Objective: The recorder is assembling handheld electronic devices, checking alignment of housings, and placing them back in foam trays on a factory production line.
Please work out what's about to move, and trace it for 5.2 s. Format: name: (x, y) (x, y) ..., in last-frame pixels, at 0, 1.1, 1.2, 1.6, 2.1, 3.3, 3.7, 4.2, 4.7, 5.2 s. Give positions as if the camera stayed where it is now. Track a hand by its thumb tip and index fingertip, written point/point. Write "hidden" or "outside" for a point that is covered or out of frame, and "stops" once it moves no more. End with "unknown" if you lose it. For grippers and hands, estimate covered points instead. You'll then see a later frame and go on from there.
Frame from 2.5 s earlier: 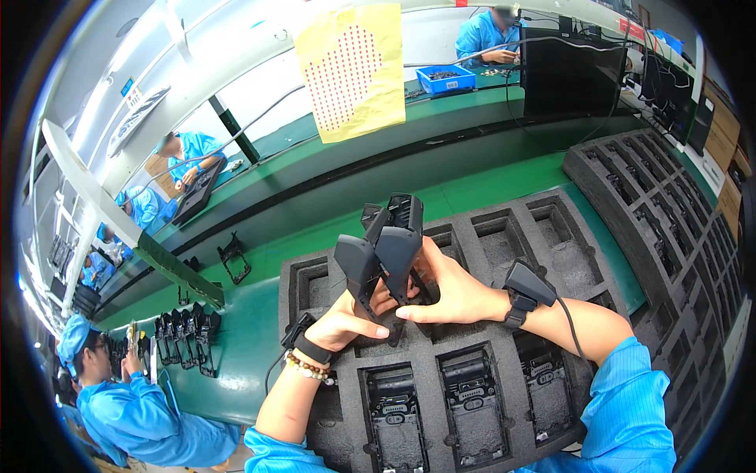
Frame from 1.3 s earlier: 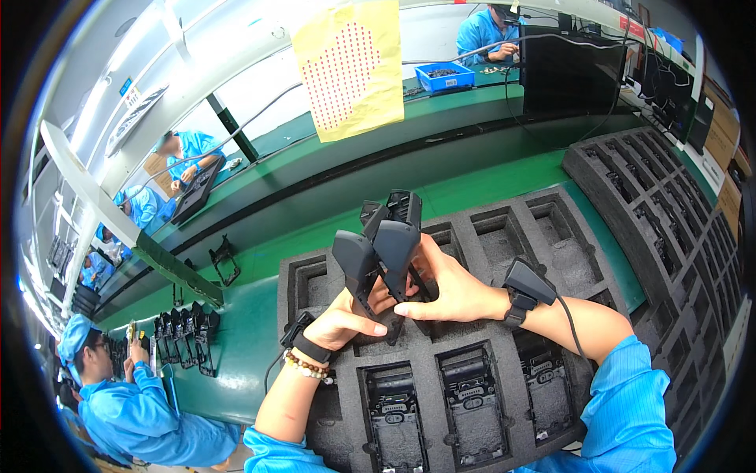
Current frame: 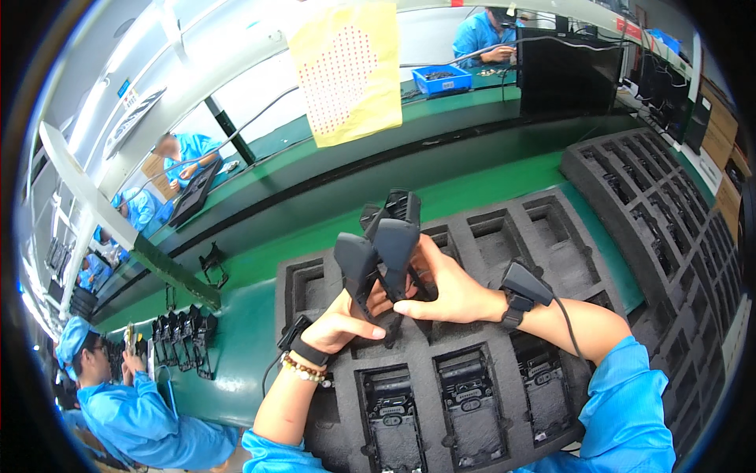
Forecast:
black plastic device housing: (360, 273) (354, 275) (353, 275) (355, 275) (356, 271) (355, 271) (360, 275) (347, 268) (343, 261) (351, 266)
black plastic device housing: (398, 250) (386, 251) (388, 251) (390, 247) (391, 245) (390, 248) (399, 238) (387, 247) (380, 254) (391, 246)
right hand: (398, 313)/(397, 234) (392, 311)/(396, 232) (393, 309)/(396, 232) (394, 308)/(396, 231) (394, 308)/(397, 229) (395, 310)/(396, 230) (397, 291)/(402, 223) (393, 305)/(393, 234) (391, 312)/(392, 238) (395, 304)/(396, 231)

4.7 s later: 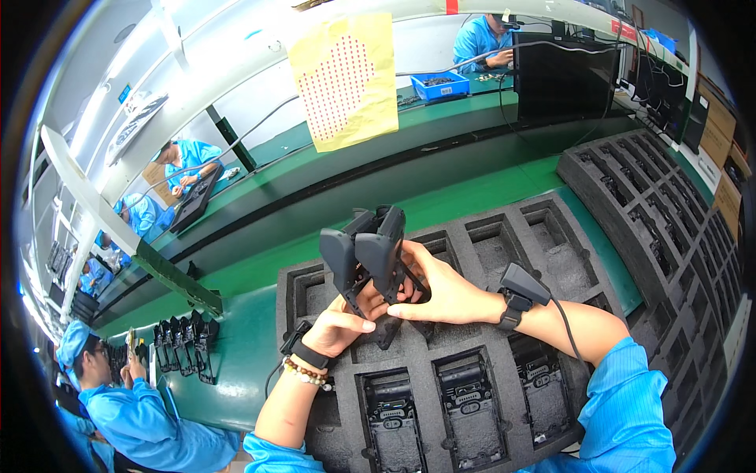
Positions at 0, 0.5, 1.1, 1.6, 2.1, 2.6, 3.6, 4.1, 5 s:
black plastic device housing: (383, 258) (394, 250) (392, 251) (392, 251) (390, 253) (393, 250) (393, 249) (392, 251) (400, 252)
left hand: (367, 333)/(390, 273) (371, 334)/(390, 272) (371, 335)/(393, 271) (371, 334)/(391, 271) (373, 335)/(392, 274) (373, 335)/(391, 271) (372, 334)/(391, 273) (373, 333)/(392, 271) (371, 299)/(383, 262)
right hand: (394, 314)/(395, 242) (397, 307)/(399, 235) (396, 306)/(398, 234) (397, 308)/(397, 235) (396, 310)/(398, 237) (396, 308)/(399, 236) (395, 306)/(399, 235) (396, 306)/(398, 236) (397, 278)/(403, 243)

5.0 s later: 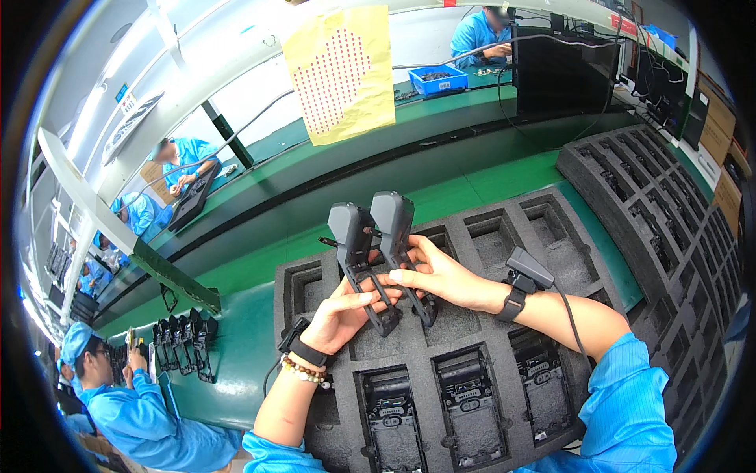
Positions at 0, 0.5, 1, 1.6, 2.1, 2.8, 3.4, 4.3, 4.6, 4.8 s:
black plastic device housing: (356, 258) (345, 267) (343, 273) (335, 260) (340, 256) stops
left hand: (369, 296)/(380, 258) (349, 307)/(377, 247) (337, 302)/(372, 246) (321, 261)/(352, 248) (360, 275)/(335, 243) (355, 271)/(353, 253) stops
right hand: (395, 274)/(401, 238) (398, 271)/(413, 222) (402, 271)/(426, 209) (417, 241)/(380, 257) (433, 220)/(388, 232) (425, 238)/(405, 241) unknown

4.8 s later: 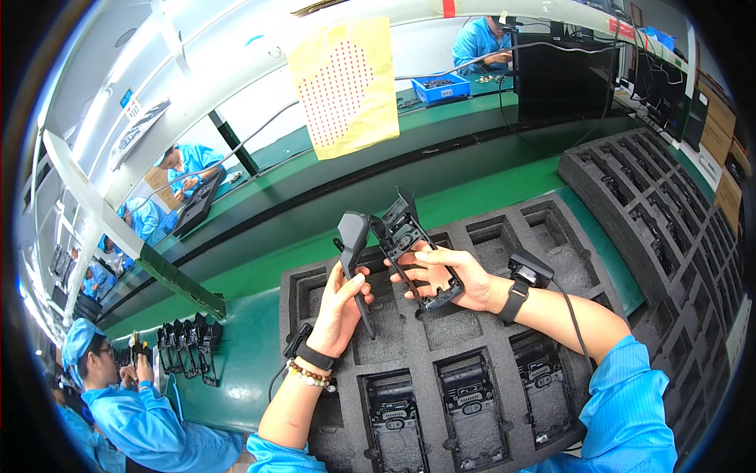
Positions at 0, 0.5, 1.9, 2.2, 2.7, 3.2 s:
right hand: (423, 249)/(398, 247) (421, 251)/(398, 247) (416, 257)/(399, 253) (416, 257)/(399, 255) stops

